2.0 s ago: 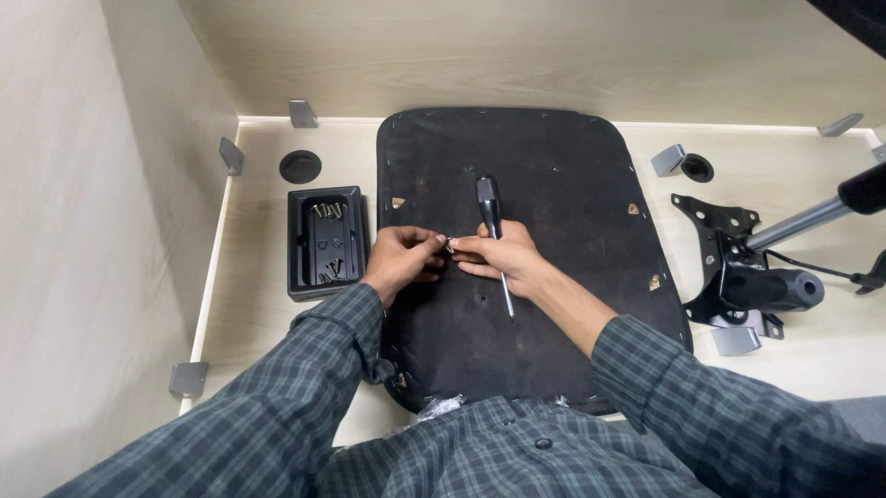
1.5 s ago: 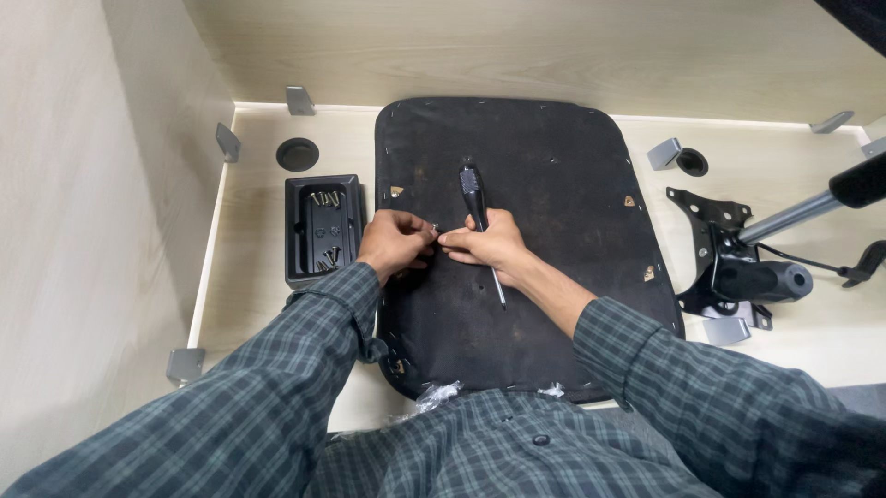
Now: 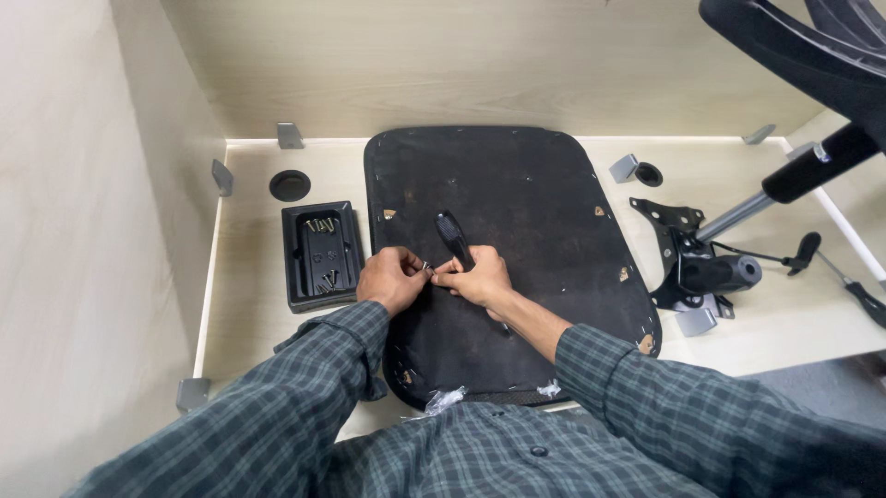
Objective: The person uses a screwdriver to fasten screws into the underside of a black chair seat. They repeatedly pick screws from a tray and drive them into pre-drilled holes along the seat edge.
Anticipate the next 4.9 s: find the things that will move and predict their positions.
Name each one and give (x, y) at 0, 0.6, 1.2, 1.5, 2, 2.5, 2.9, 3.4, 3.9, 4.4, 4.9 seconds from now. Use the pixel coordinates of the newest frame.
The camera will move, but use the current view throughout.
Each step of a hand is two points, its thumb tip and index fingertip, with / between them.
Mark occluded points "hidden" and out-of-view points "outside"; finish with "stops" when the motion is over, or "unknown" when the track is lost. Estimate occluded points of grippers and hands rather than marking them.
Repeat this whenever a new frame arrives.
black-handled screwdriver: (467, 261) (466, 252) (464, 255) (468, 254) (470, 258) (455, 252) (446, 280) (421, 322) stops
small metal screw: (433, 274) (434, 272) (435, 275) (440, 274) (435, 272) (426, 298) (419, 320) (402, 369) stops
small metal screw: (426, 267) (424, 266) (424, 267) (429, 271) (416, 273) (391, 291) (394, 329) hidden hidden hidden hidden
left hand: (429, 272)/(418, 270) (425, 272)/(418, 268) (426, 274)/(419, 269) (429, 277)/(422, 272) (411, 265)/(410, 254) (383, 283)/(386, 278) (388, 330)/(387, 318) (381, 317)/(381, 311) stops
right hand: (435, 279)/(448, 278) (438, 276)/(449, 271) (439, 278)/(445, 275) (444, 276)/(450, 272) (439, 267)/(462, 267) (429, 277)/(436, 264) (423, 305)/(443, 287) (411, 362)/(419, 333) (411, 363)/(418, 334) (409, 356)/(418, 325) (405, 369)/(414, 328)

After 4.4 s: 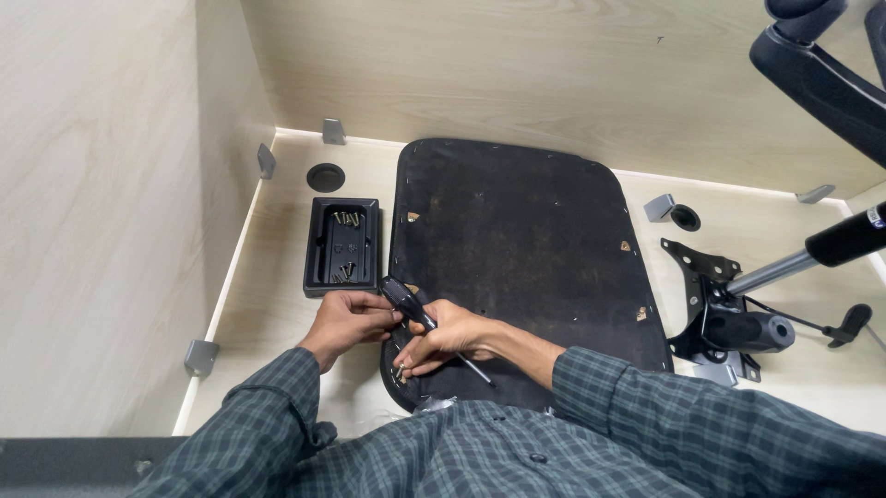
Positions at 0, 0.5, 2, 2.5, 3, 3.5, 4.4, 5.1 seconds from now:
black-handled screwdriver: (429, 325) (424, 328) (457, 295) (443, 315) (428, 328) (426, 325) (438, 320) (432, 325)
small metal screw: (399, 372) (396, 374) (415, 322) (407, 328) stops
small metal screw: hidden hidden (399, 326) (402, 355) (396, 377) (400, 373) (404, 354) (402, 368)
left hand: (393, 315)/(394, 312) (391, 315)/(393, 311) (395, 331)/(397, 321) (379, 321)/(388, 318) (379, 314)/(387, 313) (377, 315)/(387, 313) (391, 327)/(398, 320) (382, 362)/(395, 336)
right hand: (410, 359)/(424, 330) (404, 372)/(420, 332) (420, 308)/(446, 299) (411, 340)/(431, 322) (407, 367)/(421, 335) (401, 354)/(421, 338) (418, 313)/(408, 331) (410, 357)/(423, 332)

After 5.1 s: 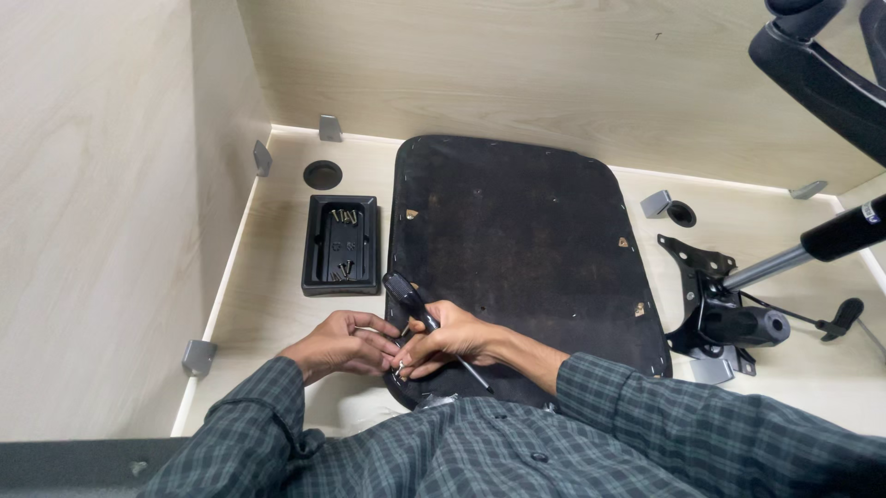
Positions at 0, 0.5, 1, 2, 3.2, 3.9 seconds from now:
black-handled screwdriver: (431, 324) (428, 325) (432, 290) (430, 320) (416, 324) (418, 317)
left hand: (380, 360)/(393, 335) (382, 378)/(398, 357) (402, 380)/(402, 372) (409, 381)/(402, 367) (409, 383)/(402, 377) (409, 383)/(398, 380)
right hand: (409, 356)/(421, 330) (407, 368)/(425, 333) (422, 301)/(424, 301) (414, 343)/(411, 324) (411, 357)/(401, 332) (416, 351)/(404, 320)

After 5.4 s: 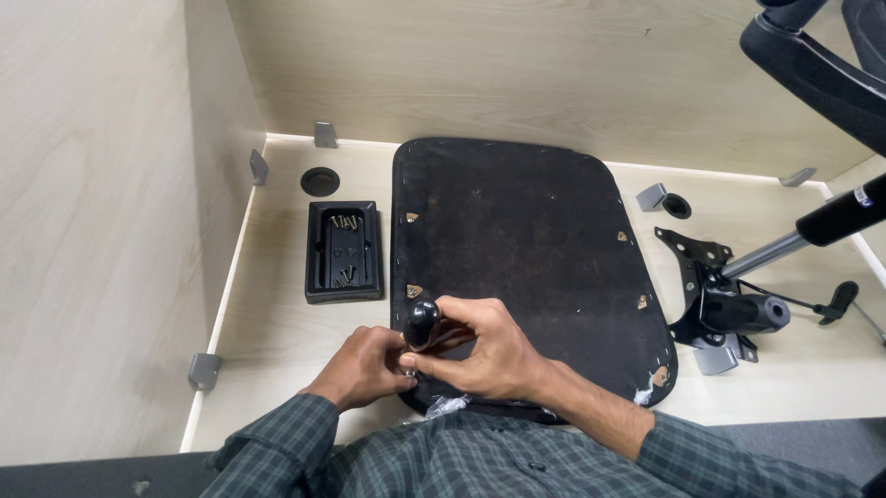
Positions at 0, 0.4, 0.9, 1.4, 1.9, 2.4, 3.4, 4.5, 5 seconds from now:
black-handled screwdriver: (419, 329) (419, 333) (426, 338) (430, 341) (425, 341) (419, 336) (424, 349) (418, 346) (406, 346)
right hand: (410, 363)/(416, 340) (411, 371)/(402, 344) (405, 368)/(404, 335) (412, 380)/(399, 347) (402, 372)/(420, 350) (406, 374)/(404, 349) (408, 377)/(419, 347) (402, 374)/(423, 348) (403, 377)/(410, 359)

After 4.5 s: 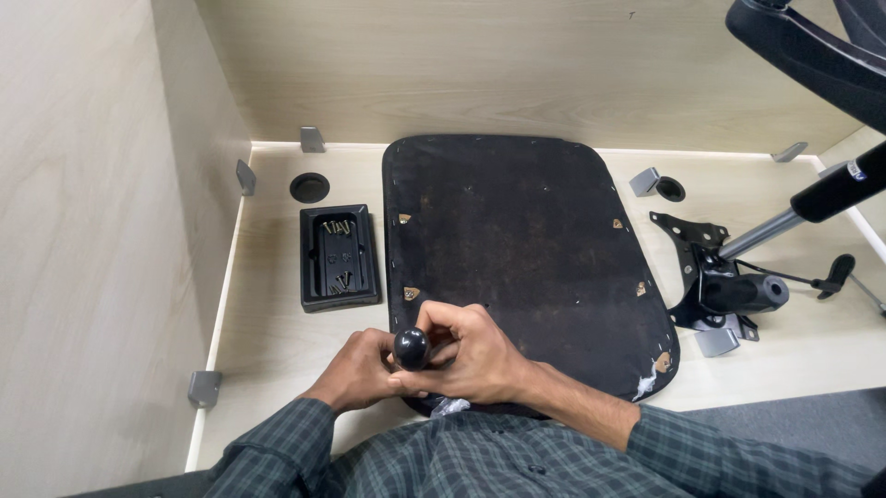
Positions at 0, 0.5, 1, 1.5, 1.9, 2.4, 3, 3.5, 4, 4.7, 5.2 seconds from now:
black-handled screwdriver: (411, 351) (399, 352) (407, 344) (422, 354) (411, 338) (465, 272) (446, 287) (420, 345) (425, 340) stops
left hand: (419, 395)/(408, 373) (414, 387)/(407, 372) (413, 392)/(408, 377) (413, 393)/(397, 383) (415, 396)/(405, 376) (415, 394)/(401, 383) (411, 395)/(409, 376) (411, 397)/(395, 392) (406, 396)/(400, 391) stops
right hand: (397, 382)/(417, 353) (397, 384)/(405, 365) (406, 381)/(400, 361) (401, 395)/(391, 368) (399, 380)/(395, 357) (446, 280)/(439, 282) (427, 300)/(436, 307) (400, 384)/(422, 373) (411, 382)/(429, 356) (410, 381)/(425, 357) (415, 386)/(428, 366)

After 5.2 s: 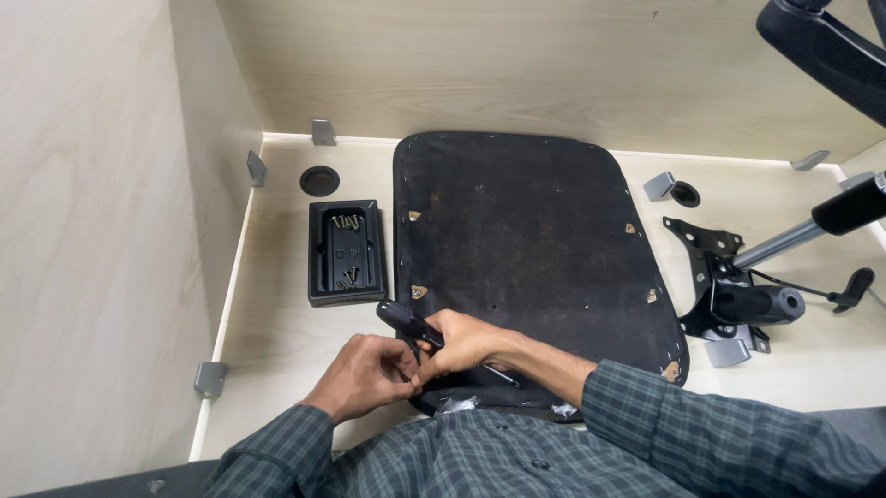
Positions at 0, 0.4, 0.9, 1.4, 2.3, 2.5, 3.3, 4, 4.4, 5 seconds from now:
black-handled screwdriver: (435, 338) (435, 336) (435, 337) (436, 337) (437, 337) (438, 337) (433, 313) (414, 312) (428, 315) (423, 329)
right hand: (422, 384)/(436, 364) (419, 376)/(433, 355) (420, 378)/(434, 355) (421, 378)/(435, 353) (419, 379)/(432, 356) (423, 378)/(436, 355) (417, 307)/(419, 319) (407, 345)/(406, 329) (415, 346)/(412, 335) (409, 359)/(407, 354)

